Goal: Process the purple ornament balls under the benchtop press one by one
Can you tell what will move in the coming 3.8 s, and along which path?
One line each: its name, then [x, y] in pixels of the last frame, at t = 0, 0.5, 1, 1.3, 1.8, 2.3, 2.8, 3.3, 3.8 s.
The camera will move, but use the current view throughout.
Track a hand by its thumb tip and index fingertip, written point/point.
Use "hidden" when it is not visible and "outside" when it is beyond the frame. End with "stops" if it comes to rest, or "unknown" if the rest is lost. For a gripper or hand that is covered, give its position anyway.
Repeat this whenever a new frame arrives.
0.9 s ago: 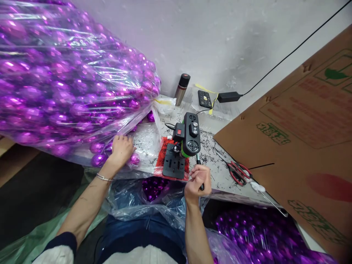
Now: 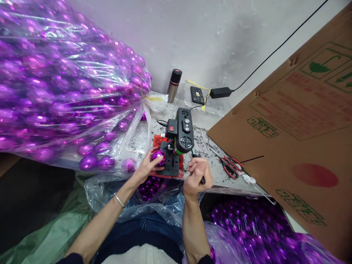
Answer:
black press lever handle: [200, 172] [199, 173] [198, 175] [190, 177] [189, 177] [191, 177] [194, 175] stops
purple ornament ball: [158, 157] [167, 160] [171, 158] [172, 158] [171, 159] [171, 159] [165, 179] hidden hidden
left hand: [162, 156]/[159, 148] [169, 164]/[166, 153] [173, 165]/[169, 151] [173, 164]/[169, 152] [173, 164]/[169, 153] [173, 164]/[170, 153] [150, 140]/[148, 135] [128, 126]/[126, 118] [140, 124]/[144, 130]
right hand: [199, 164]/[188, 173] [199, 164]/[188, 174] [196, 166]/[186, 175] [191, 175]/[180, 179] [190, 177]/[180, 180] [192, 173]/[182, 179] [193, 169]/[184, 178] stops

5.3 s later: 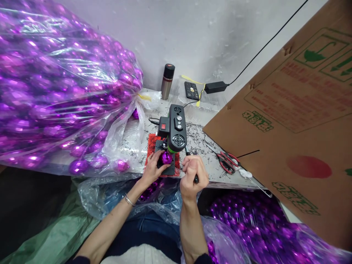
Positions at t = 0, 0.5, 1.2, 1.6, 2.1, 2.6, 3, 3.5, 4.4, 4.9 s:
black press lever handle: [194, 171] [185, 176] [182, 176] [192, 172] [187, 175] stops
purple ornament ball: [135, 114] [135, 114] [135, 114] [135, 114] [135, 114] [134, 109] [134, 112] [131, 123] [162, 156] [166, 157]
left hand: [168, 163]/[164, 152] [168, 164]/[163, 152] [168, 164]/[164, 152] [167, 165]/[162, 153] [136, 124]/[137, 121] [141, 106]/[140, 110] [136, 108]/[136, 108] [136, 118]/[134, 120] [165, 162]/[161, 150] [169, 162]/[165, 152]
right hand: [191, 162]/[182, 173] [184, 174]/[174, 178] [181, 176]/[173, 179] [190, 165]/[180, 174] [186, 169]/[177, 178] stops

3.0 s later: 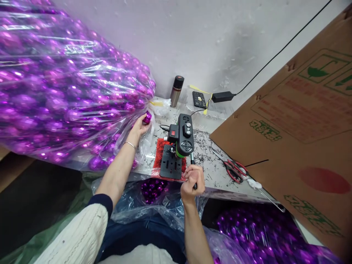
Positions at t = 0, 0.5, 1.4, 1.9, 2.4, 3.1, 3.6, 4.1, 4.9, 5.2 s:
black press lever handle: [194, 178] [195, 178] [197, 179] [196, 178] [193, 180] [192, 180] [202, 174] [196, 179] stops
purple ornament ball: [146, 118] [146, 127] [172, 159] [174, 160] [175, 160] [175, 161] [170, 166] hidden hidden hidden
pinkish purple ornament ball: [134, 164] [134, 164] [134, 164] [134, 164] [134, 164] [134, 164] [134, 164] [133, 166] [144, 155] [158, 162]
left hand: [148, 114]/[148, 115] [148, 123]/[146, 124] [173, 166]/[169, 155] [177, 167]/[173, 156] [176, 167]/[173, 157] [177, 167]/[174, 156] [175, 175]/[171, 161] [138, 153]/[138, 155] [152, 160]/[145, 147] [154, 157]/[157, 156]
right hand: [194, 172]/[185, 180] [194, 172]/[185, 179] [194, 173]/[186, 180] [194, 173]/[186, 180] [193, 179]/[183, 181] [192, 180]/[183, 182] [200, 167]/[190, 177] [195, 172]/[186, 180] stops

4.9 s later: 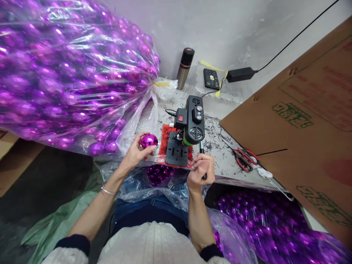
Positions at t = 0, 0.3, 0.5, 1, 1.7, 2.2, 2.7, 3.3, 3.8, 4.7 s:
black press lever handle: [203, 167] [203, 167] [205, 167] [213, 163] [211, 165] [200, 169] [200, 169] [198, 168] [207, 165] [203, 167]
pinkish purple ornament ball: [148, 142] [163, 149] [167, 148] [168, 145] [178, 149] [179, 150] [180, 150] [180, 149] [174, 164] hidden
left hand: [157, 147]/[149, 133] [159, 144]/[162, 143] [166, 145]/[165, 145] [170, 144]/[165, 140] [181, 155]/[177, 142] [183, 156]/[179, 143] [183, 156]/[179, 143] [182, 155]/[179, 142] [177, 171]/[175, 156] unknown
right hand: [203, 162]/[192, 168] [202, 162]/[192, 168] [204, 161]/[193, 169] [212, 153]/[200, 165] [207, 156]/[198, 168] [200, 166]/[190, 170] [200, 168]/[189, 170] [198, 168]/[188, 170] [206, 157]/[196, 166] [202, 162]/[192, 169]

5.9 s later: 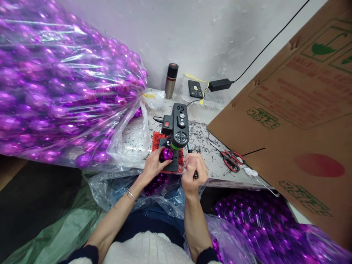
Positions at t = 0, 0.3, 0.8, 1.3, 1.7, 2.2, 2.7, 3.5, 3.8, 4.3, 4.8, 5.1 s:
black press lever handle: [194, 167] [193, 168] [188, 172] [186, 172] [193, 169] [191, 170] [190, 171] [195, 165] stops
purple ornament ball: [137, 112] [137, 112] [137, 112] [137, 112] [137, 112] [137, 112] [140, 116] [154, 154] [155, 158] [158, 153] [164, 151] [168, 154]
left hand: [171, 160]/[166, 149] [174, 160]/[169, 148] [175, 161]/[169, 148] [174, 161]/[170, 149] [174, 162]/[170, 150] [139, 122]/[140, 115] [144, 120]/[141, 112] [151, 148]/[158, 152] [158, 159]/[156, 154] [159, 151]/[158, 148] [168, 155]/[163, 145] [170, 161]/[165, 150]
right hand: [191, 159]/[183, 168] [190, 160]/[182, 168] [187, 169]/[178, 174] [187, 171]/[178, 174] [191, 163]/[183, 172] [188, 165]/[180, 173] [188, 165]/[180, 173] [193, 158]/[185, 168] [192, 158]/[184, 169] [194, 155]/[185, 167] [193, 156]/[186, 167] [192, 158]/[185, 168]

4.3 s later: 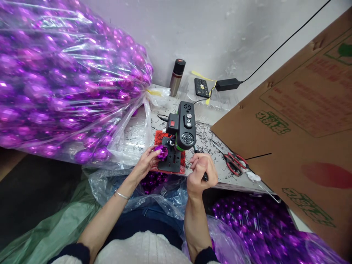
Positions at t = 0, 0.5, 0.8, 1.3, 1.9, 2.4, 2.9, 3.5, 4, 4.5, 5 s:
black press lever handle: [202, 169] [202, 168] [201, 170] [199, 172] [191, 174] [190, 174] [195, 174] [194, 174] [194, 173] [201, 169] [199, 171]
purple ornament ball: [161, 153] [167, 151] [171, 154] [172, 155] [173, 155] [172, 155] [173, 156] hidden hidden hidden hidden
purple ornament ball: hidden hidden hidden hidden hidden hidden hidden hidden [141, 117] [157, 153] [172, 155]
left hand: [161, 151]/[160, 147] [170, 154]/[165, 145] [172, 161]/[167, 149] [174, 162]/[170, 150] [174, 163]/[170, 150] [174, 162]/[170, 150] [174, 162]/[171, 150] [140, 123]/[140, 116] [145, 114]/[141, 114] [159, 151]/[158, 144] [174, 160]/[172, 148]
right hand: [200, 159]/[190, 171] [199, 159]/[191, 170] [197, 161]/[189, 172] [196, 163]/[187, 173] [192, 173]/[181, 176] [191, 174]/[181, 176] [195, 167]/[185, 174] [194, 167]/[184, 175] [193, 168]/[184, 175] [200, 160]/[189, 171] [196, 163]/[187, 173]

